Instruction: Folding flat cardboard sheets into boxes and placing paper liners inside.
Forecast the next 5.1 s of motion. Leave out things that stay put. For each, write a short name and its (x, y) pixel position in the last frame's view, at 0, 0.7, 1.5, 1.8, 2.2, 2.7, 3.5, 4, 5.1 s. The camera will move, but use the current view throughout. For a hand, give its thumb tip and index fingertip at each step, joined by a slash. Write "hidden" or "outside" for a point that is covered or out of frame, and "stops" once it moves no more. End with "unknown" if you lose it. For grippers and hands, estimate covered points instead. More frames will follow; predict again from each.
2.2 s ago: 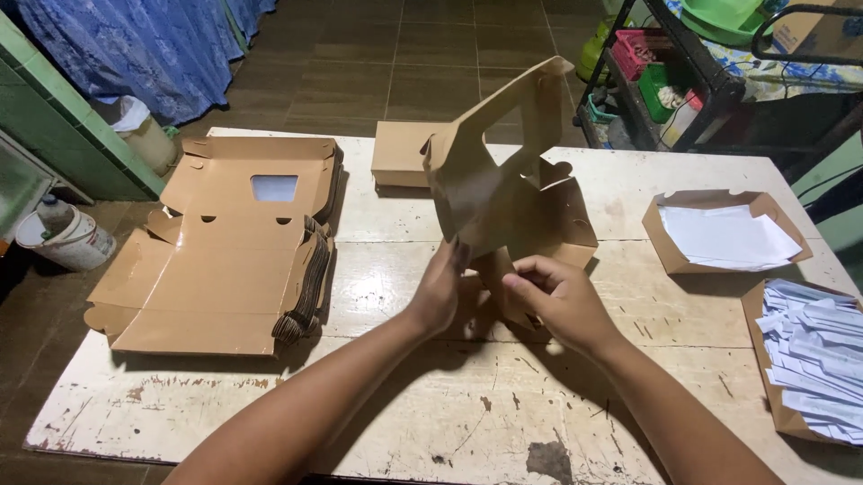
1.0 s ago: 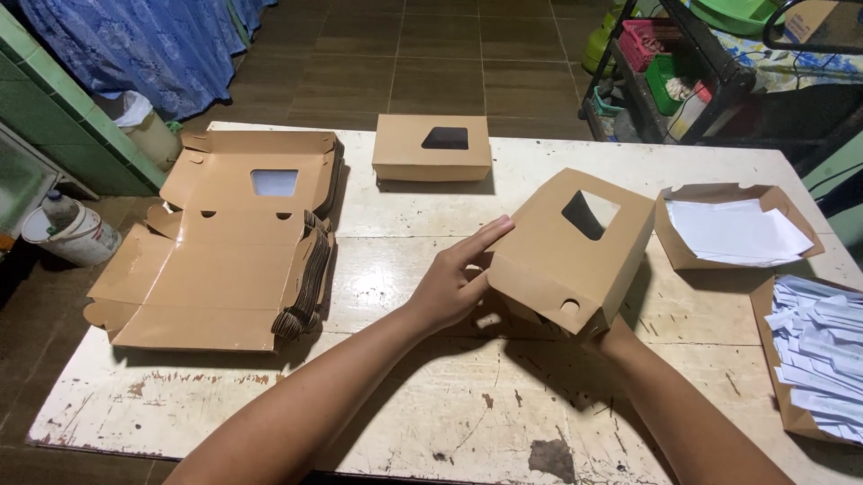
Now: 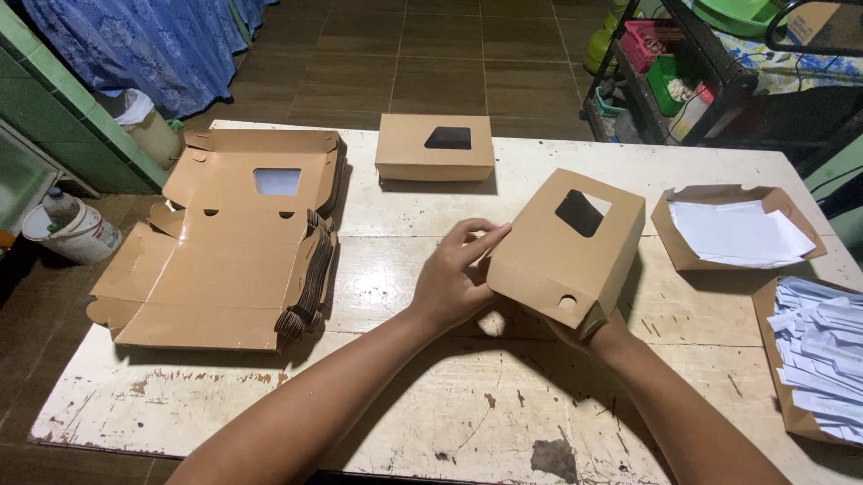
brown cardboard box with window lid: (564, 256) (528, 204) (540, 205) (539, 205) (526, 207) (520, 196) (494, 196) (506, 212) (468, 213)
left hand: (507, 275)/(506, 224) (472, 239)/(464, 283) (480, 243)/(461, 290) (481, 246)/(462, 292) (463, 234)/(456, 279) (480, 246)/(479, 239) (438, 193)/(450, 219) (441, 241)/(443, 241) (512, 287)/(504, 245)
right hand: (524, 275)/(519, 269) (525, 266)/(516, 261) (519, 278)/(513, 270) (519, 275)/(516, 270) (524, 279)/(523, 271) (522, 283)/(512, 267) (602, 217)/(589, 196) (580, 221)/(574, 218) (533, 265)/(521, 247)

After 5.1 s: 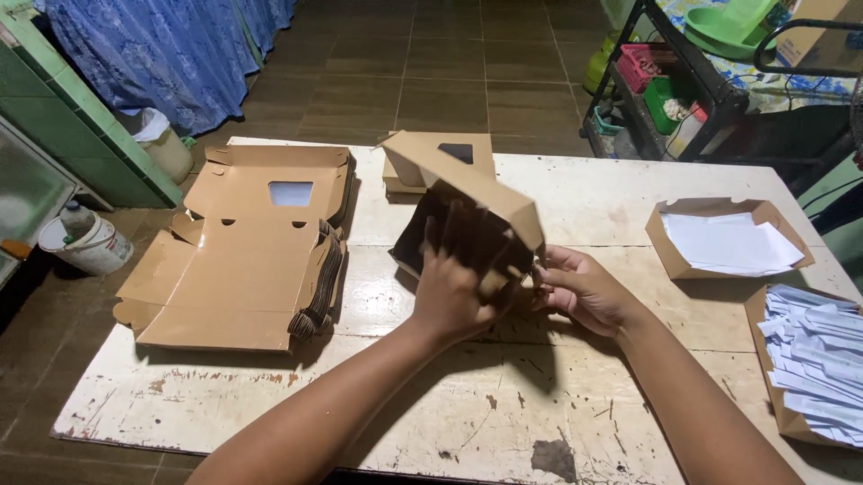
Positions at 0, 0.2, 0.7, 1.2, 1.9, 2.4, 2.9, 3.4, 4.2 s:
brown cardboard box with window lid: (472, 222) (480, 221) (485, 222) (484, 221) (483, 225) (482, 223) (484, 222) stops
left hand: (513, 291)/(506, 252) (509, 300)/(495, 281) (515, 298)/(503, 286) (515, 294)/(506, 286) (509, 294)/(505, 286) (503, 297)/(504, 285) (503, 297)/(503, 286) (511, 293)/(503, 285) (513, 289)/(506, 279)
right hand: (534, 272)/(522, 256) (531, 278)/(521, 261) (524, 281)/(528, 264) (523, 282)/(529, 264) (522, 281)/(529, 262) (522, 281)/(527, 261) (528, 276)/(533, 267) (533, 277)/(531, 273) (530, 276)/(531, 274)

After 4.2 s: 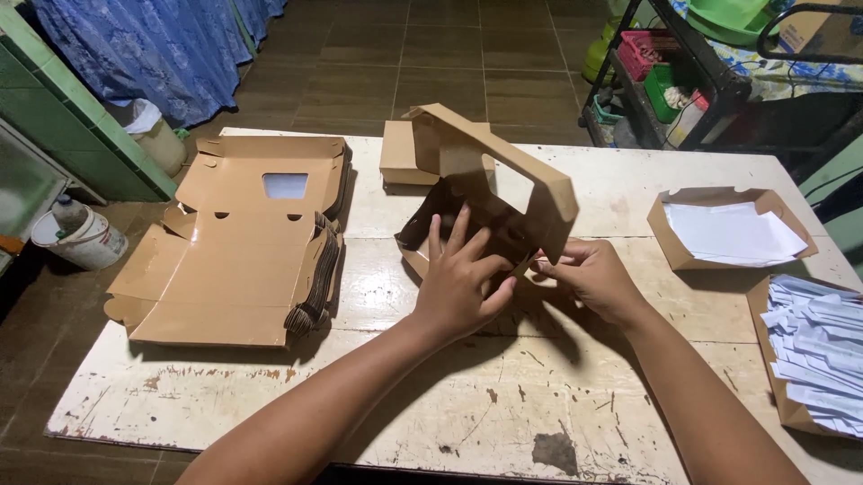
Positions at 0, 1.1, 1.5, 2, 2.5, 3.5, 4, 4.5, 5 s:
brown cardboard box with window lid: (488, 209) (514, 211) (533, 207) (523, 213) (483, 224) (478, 220) (468, 225) stops
left hand: (513, 280)/(505, 271) (530, 313)/(527, 277) (534, 300)/(532, 289) (534, 302)/(534, 268) (516, 277)/(509, 281) (507, 271)/(504, 274) (509, 274)/(505, 278) (505, 273)/(501, 276) (505, 267)/(501, 272)
right hand: (530, 268)/(531, 265) (574, 240)/(557, 251) (596, 229)/(568, 218) (609, 228)/(613, 237) (534, 275)/(528, 270) (520, 289)/(536, 277) (530, 267)/(540, 266) (530, 268)/(541, 270) (527, 266)/(533, 262)

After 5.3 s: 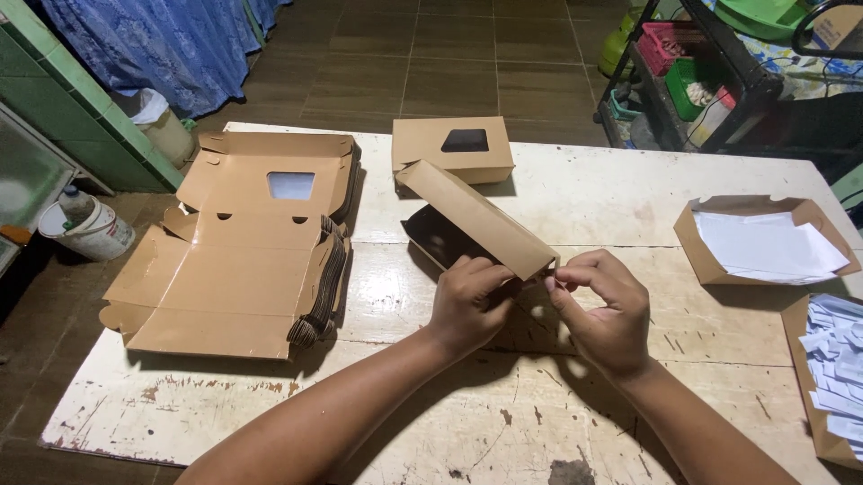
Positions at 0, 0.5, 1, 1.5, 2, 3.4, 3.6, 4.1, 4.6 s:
brown cardboard box with window lid: (479, 230) (478, 237) (476, 231) (476, 244) (480, 247) (582, 271) (562, 271) (576, 283) (597, 285)
left hand: (518, 285)/(518, 286) (517, 285)/(518, 290) (522, 287)/(525, 285) (539, 317)/(546, 287) (532, 317)/(543, 298) (490, 260)/(481, 243) (484, 255)/(480, 241) (513, 278)/(506, 260) (521, 282)/(544, 276)
right hand: (547, 278)/(552, 275) (545, 281)/(553, 278) (543, 286)/(549, 276) (551, 284)/(562, 282) (546, 291)/(560, 291) (699, 249)/(690, 244) (663, 237)/(665, 242) (566, 300)/(574, 308) (544, 315)/(556, 288)

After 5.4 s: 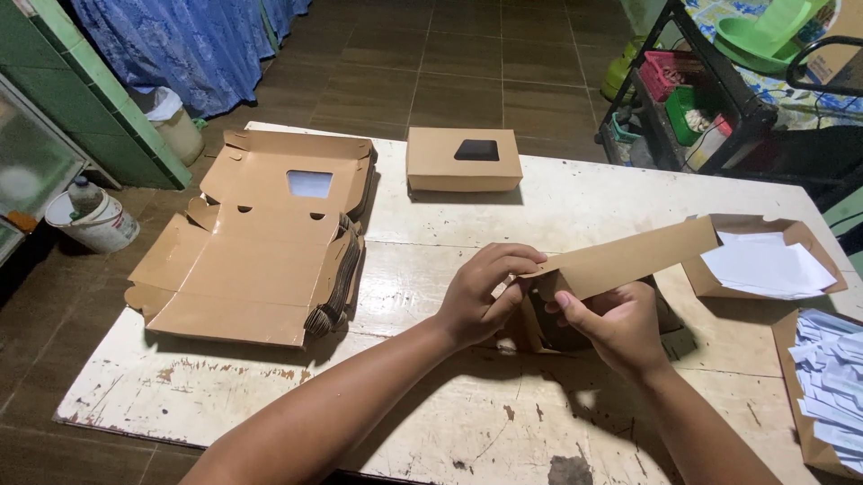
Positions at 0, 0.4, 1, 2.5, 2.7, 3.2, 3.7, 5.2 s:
brown cardboard box with window lid: (610, 283) (611, 276) (611, 273) (616, 278) (620, 278) (621, 277) (624, 281) (547, 252)
left hand: (527, 278)/(540, 272) (528, 279)/(534, 273) (537, 286)/(534, 277) (535, 286)/(532, 277) (539, 286)/(537, 282) (544, 285)/(547, 281) (548, 285)/(555, 278) (481, 220)/(493, 220)
right hand: (558, 293)/(558, 299) (557, 285)/(557, 285) (560, 284)/(556, 292) (563, 285)/(561, 301) (564, 279)/(561, 295) (568, 286)/(566, 298) (559, 289)/(570, 306) (590, 252)/(572, 264)

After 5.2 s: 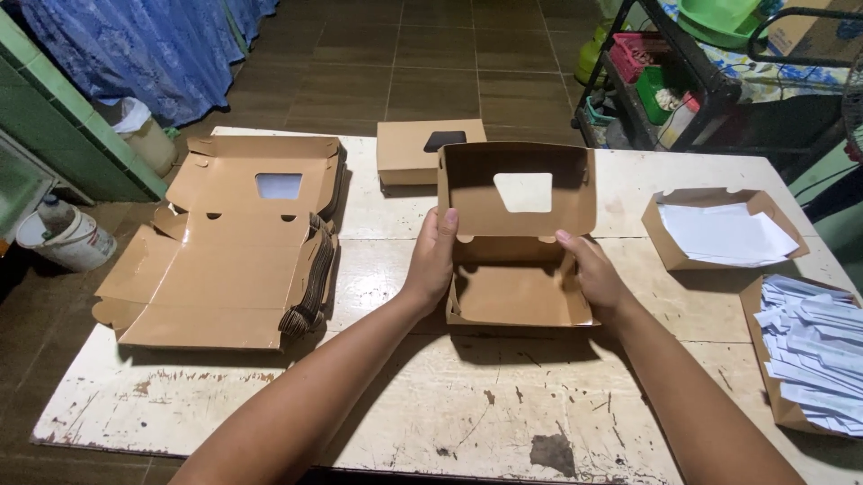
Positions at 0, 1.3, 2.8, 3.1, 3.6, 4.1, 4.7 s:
brown cardboard box with window lid: (519, 236) (519, 251) (504, 265) (506, 264) (518, 262) (521, 263) (511, 269)
white paper liner sheet: (727, 233) (727, 233) (726, 226) (707, 200) (584, 240) (501, 312) (489, 317)
left hand: (451, 208)/(464, 208) (454, 214)/(459, 221) (440, 247)/(453, 237) (449, 243)/(464, 226) (451, 241)/(463, 223) (449, 245)/(459, 228) (448, 249)/(462, 223)
right hand: (562, 233)/(545, 246) (575, 231)/(628, 174) (684, 230)/(691, 231) (722, 200)/(720, 203) (570, 279)/(579, 271) (460, 361)/(483, 345) (479, 357)/(489, 313)

